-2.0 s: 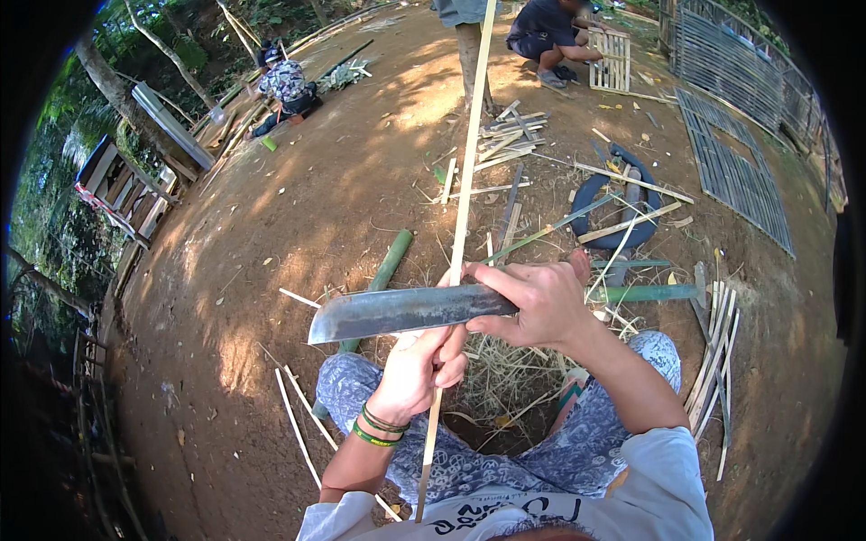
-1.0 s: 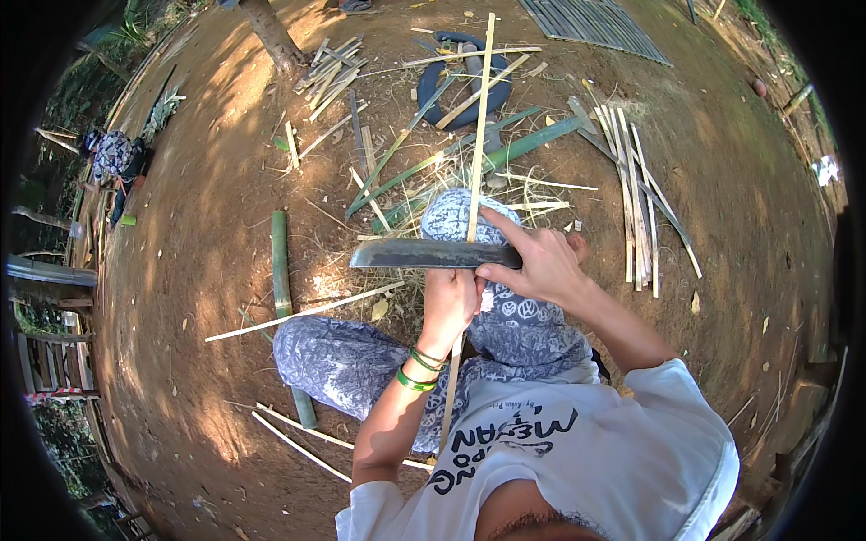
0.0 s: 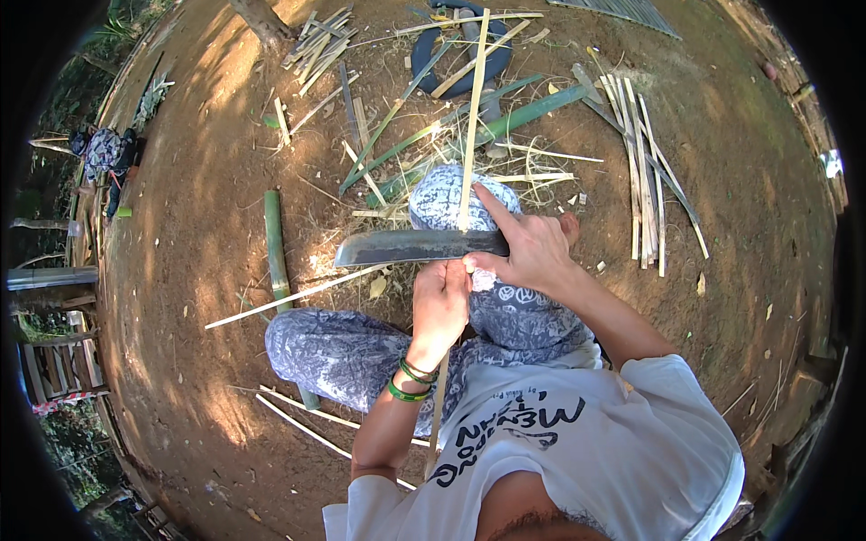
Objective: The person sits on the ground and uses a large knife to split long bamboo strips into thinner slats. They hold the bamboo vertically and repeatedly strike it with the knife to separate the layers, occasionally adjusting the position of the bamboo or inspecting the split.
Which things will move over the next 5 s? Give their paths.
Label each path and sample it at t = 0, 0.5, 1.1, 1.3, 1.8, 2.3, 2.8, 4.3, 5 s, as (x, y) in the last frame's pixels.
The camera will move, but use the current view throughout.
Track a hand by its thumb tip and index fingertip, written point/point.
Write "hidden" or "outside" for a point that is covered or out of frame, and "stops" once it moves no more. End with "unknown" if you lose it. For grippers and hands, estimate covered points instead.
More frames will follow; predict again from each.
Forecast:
large machete knife: (447, 245) (445, 226) (450, 213) (445, 212) (444, 215) (447, 219) (487, 155) (449, 237) (454, 249)
long thin bamboo strip: (461, 237) (459, 220) (461, 237) (460, 236) (456, 242) (444, 268) (430, 297) (460, 270) (457, 292)
left hand: (457, 255)/(467, 285) (457, 233)/(470, 263) (456, 253)/(469, 277) (455, 254)/(466, 276) (451, 263)/(462, 285) (437, 324)/(445, 345) (422, 381)/(435, 387) (451, 322)/(459, 318) (448, 359)/(454, 353)
right hand: (468, 257)/(487, 183) (470, 245)/(489, 180) (472, 238)/(482, 172) (469, 240)/(483, 175) (470, 234)/(483, 174) (474, 238)/(491, 174) (515, 190)/(521, 165) (484, 256)/(488, 195) (480, 263)/(489, 196)

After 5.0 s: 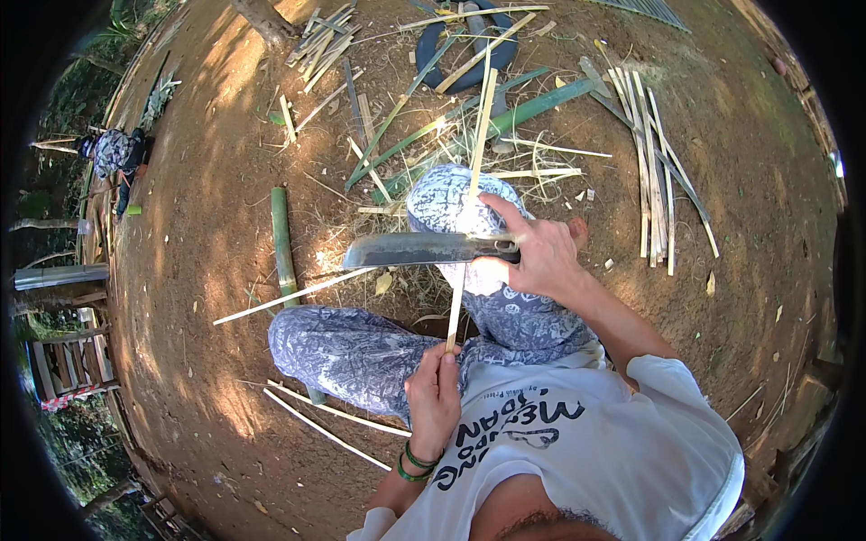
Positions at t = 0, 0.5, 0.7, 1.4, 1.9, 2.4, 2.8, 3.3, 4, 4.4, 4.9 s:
large machete knife: (453, 248) (455, 243) (468, 191) (460, 238) (450, 247) (450, 253) (455, 249) (448, 257) (449, 258) (451, 263) (452, 253)
long thin bamboo strip: (457, 291) (448, 319) (450, 339) (457, 249) (463, 237) (468, 231) (473, 236) (466, 239) (456, 280) (453, 296) (461, 290)
left hand: (447, 358)/(454, 352) (438, 394)/(444, 388) (435, 419)/(439, 414) (453, 285)/(465, 290) (458, 273)/(467, 282) (464, 268)/(467, 277) (466, 285)/(472, 285) (461, 287)/(466, 286) (451, 335)/(455, 333) (449, 364)/(453, 360) (453, 369)/(458, 366)
right hand: (479, 262)/(489, 194) (485, 256)/(495, 193) (501, 225)/(513, 181) (497, 257)/(505, 202) (485, 261)/(493, 199) (478, 273)/(494, 200) (490, 261)/(502, 198) (478, 273)/(492, 200) (475, 273)/(490, 199) (477, 275)/(493, 202) (491, 263)/(499, 198)

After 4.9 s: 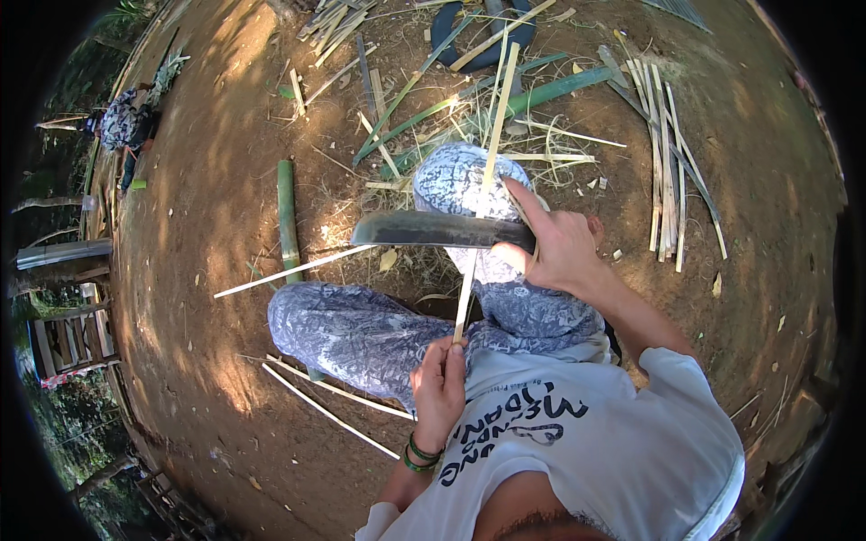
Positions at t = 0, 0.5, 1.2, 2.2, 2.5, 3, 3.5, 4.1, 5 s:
large machete knife: (463, 231) (468, 232) (488, 184) (612, 4) outside (461, 205) (453, 218) (452, 219) (456, 231)
long thin bamboo strip: (470, 270) (469, 300) (467, 342) (426, 247) (465, 243) (453, 200) (462, 226) (459, 242) (460, 269)
left hand: (457, 352)/(462, 349) (457, 376)/(461, 370) (444, 428)/(447, 424) (377, 348)/(376, 346) (411, 336)/(431, 338) (459, 248)/(463, 256) (462, 254)/(471, 258) (462, 277)/(464, 273) (458, 324)/(460, 319)
right hand: (503, 244)/(515, 178) (503, 244)/(513, 175) (515, 216)/(532, 171) (533, 46)/(519, 30) (565, 27)/(541, 22) (498, 228)/(497, 179) (485, 241)/(481, 176) (485, 239)/(484, 172) (490, 246)/(495, 170)

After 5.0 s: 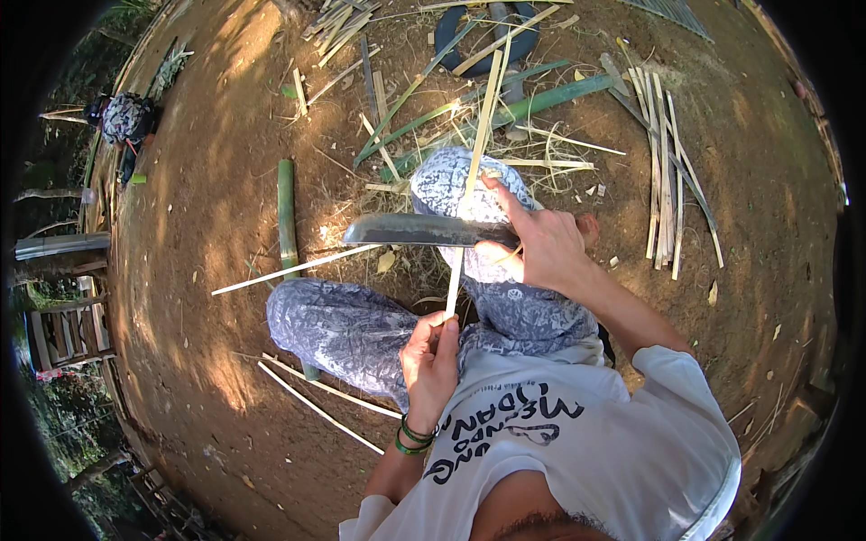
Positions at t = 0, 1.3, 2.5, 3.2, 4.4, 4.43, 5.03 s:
large machete knife: (453, 233) (460, 214) (577, 3) (567, 26) (449, 230) stops
long thin bamboo strip: (456, 270) (457, 284) (408, 246) (476, 259) (465, 248) stops
left hand: (453, 325)/(455, 320) (451, 331)/(453, 321) (408, 289)/(402, 272) (442, 280)/(474, 289) (467, 251)/(480, 273) (467, 253)/(479, 275) (465, 244)/(475, 269)
right hand: (486, 249)/(493, 174) (495, 232)/(502, 179) (507, 69)/(502, 72) (525, 68)/(512, 73) (481, 248)/(490, 175) stops

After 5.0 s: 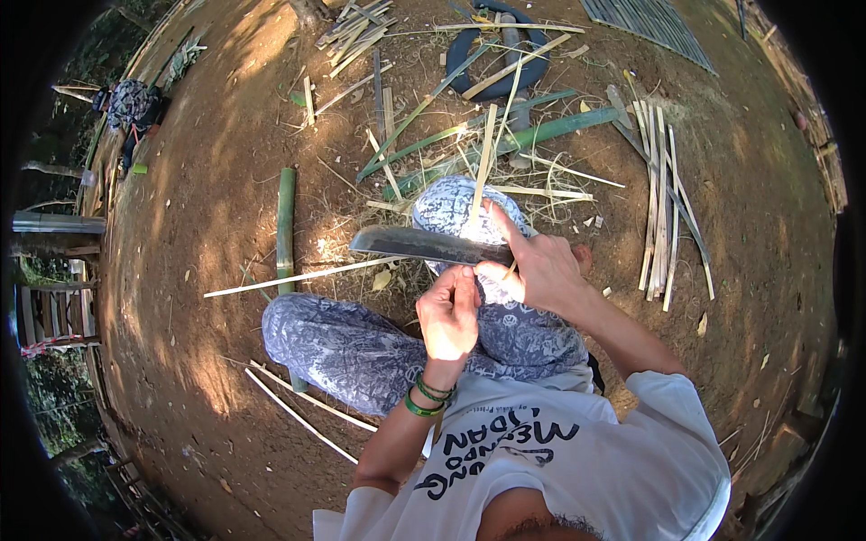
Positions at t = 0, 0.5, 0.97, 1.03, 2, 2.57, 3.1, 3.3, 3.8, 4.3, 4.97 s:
large machete knife: (453, 250) (454, 258) (457, 263) (458, 267) (540, 168) (504, 176) (572, 104) (480, 168) (534, 136) (460, 236) (455, 244)
long thin bamboo strip: (465, 268) (461, 283) (462, 291) (461, 294) (447, 340) (483, 272) (433, 310) (436, 301) (447, 292) (452, 274) (455, 278)
left hand: (467, 269)/(475, 295) (463, 289)/(472, 286) (461, 306)/(469, 302) (461, 309)/(469, 304) (445, 359)/(454, 357) (478, 291)/(480, 288) (433, 324)/(443, 327) (435, 308)/(447, 310) (438, 298)/(443, 318) (449, 275)/(464, 286) (455, 285)/(466, 293)
right hand: (480, 273)/(496, 202) (480, 282)/(497, 204) (482, 284)/(506, 208) (482, 286)/(506, 210) (553, 208)/(558, 190) (502, 231)/(511, 236) (549, 163)/(557, 176) (493, 220)/(509, 218) (525, 188)/(528, 195) (492, 259)/(498, 210) (485, 265)/(492, 204)

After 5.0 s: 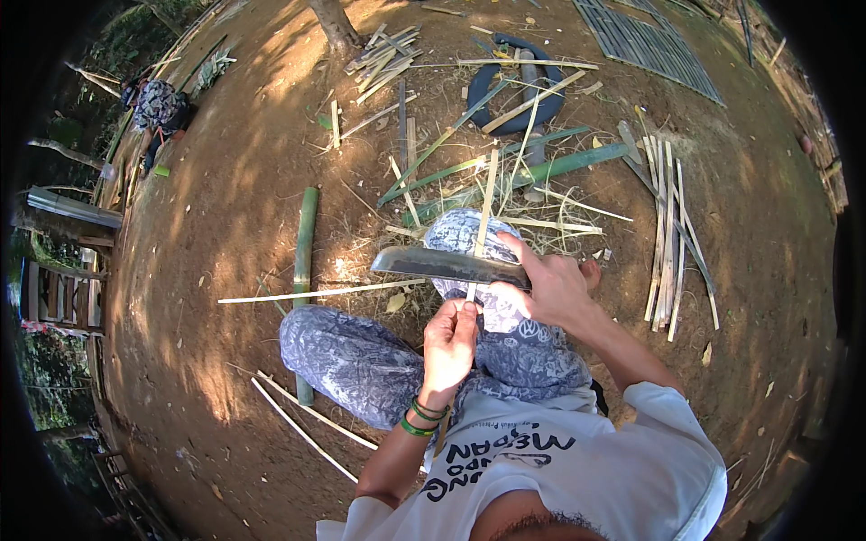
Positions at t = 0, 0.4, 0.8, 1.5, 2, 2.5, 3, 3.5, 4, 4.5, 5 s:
large machete knife: (471, 268) (468, 272) (466, 276) (471, 265) (481, 255) (482, 246) (480, 243) (553, 149) (544, 109) (566, 110) (505, 197)
long thin bamboo strip: (470, 300) (474, 308) (476, 317) (473, 314) (474, 321) (477, 311) (477, 305) (498, 304) (493, 307) (488, 341) (477, 298)
left hand: (469, 306)/(479, 314) (474, 316)/(477, 323) (476, 326)/(480, 333) (473, 323)/(479, 328) (483, 301)/(489, 307) (489, 288)/(490, 307) (486, 289)/(491, 302) (500, 300)/(506, 312) (495, 306)/(505, 311) (498, 321)/(514, 305) (479, 300)/(497, 292)
right hand: (498, 289)/(507, 232) (494, 292)/(505, 232) (491, 291)/(504, 232) (499, 285)/(511, 229) (511, 272)/(517, 229) (511, 269)/(517, 226) (515, 266)/(522, 226) (533, 195)/(535, 193) (527, 165)/(542, 183) (549, 165)/(562, 185) (527, 227)/(527, 207)

